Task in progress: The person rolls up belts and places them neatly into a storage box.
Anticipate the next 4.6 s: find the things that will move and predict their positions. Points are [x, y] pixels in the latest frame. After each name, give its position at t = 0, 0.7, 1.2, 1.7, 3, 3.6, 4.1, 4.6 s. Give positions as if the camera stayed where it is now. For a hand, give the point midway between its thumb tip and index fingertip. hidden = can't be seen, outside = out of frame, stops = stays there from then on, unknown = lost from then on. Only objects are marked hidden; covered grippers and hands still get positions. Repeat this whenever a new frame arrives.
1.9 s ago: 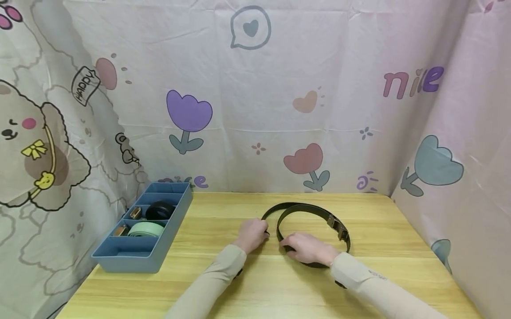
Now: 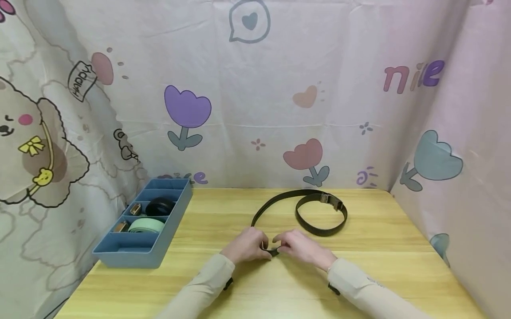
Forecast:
left hand: [262, 259] [269, 258] [272, 259] [272, 259] [269, 254] [273, 254] stops
right hand: [272, 249] [270, 261] [273, 254] [277, 256] [274, 252] [271, 251] [275, 246] [274, 252]

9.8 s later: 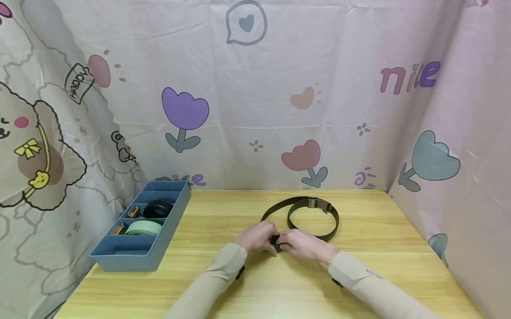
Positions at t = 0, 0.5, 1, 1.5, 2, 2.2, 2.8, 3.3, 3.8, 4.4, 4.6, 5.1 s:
dark brown belt with metal buckle: [289, 214] [288, 215] [288, 214] [287, 215] [286, 215] [286, 216] [285, 215] [289, 214] [294, 200] [293, 197] [292, 195] [289, 194]
left hand: [273, 253] [270, 251] [267, 252] [265, 251] [268, 252] [266, 252] [266, 251] [263, 250] [251, 249] [247, 250] [248, 252] [258, 254]
right hand: [274, 251] [273, 253] [272, 255] [270, 251] [268, 249] [266, 250] [265, 248] [288, 234] [325, 235] [347, 220] [337, 219] [293, 229]

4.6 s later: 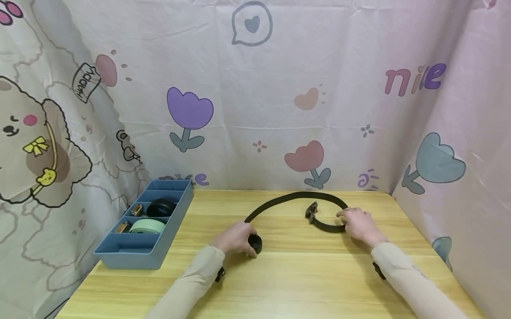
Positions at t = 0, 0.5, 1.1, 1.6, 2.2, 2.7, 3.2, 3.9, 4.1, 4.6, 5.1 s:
left hand: [251, 252] [260, 254] [270, 257] [266, 256] [267, 252] stops
right hand: [340, 220] [296, 230] [268, 254] [268, 254] [270, 251] [270, 254] [271, 254] [269, 254] [270, 254] [269, 253] [270, 247]

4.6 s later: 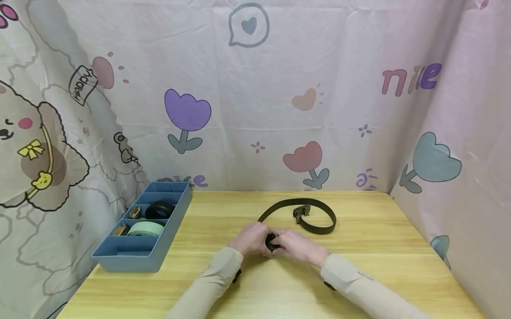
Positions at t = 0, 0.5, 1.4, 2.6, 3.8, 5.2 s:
right hand: [268, 255] [269, 248] [325, 230] [294, 239] [265, 257] [269, 254]

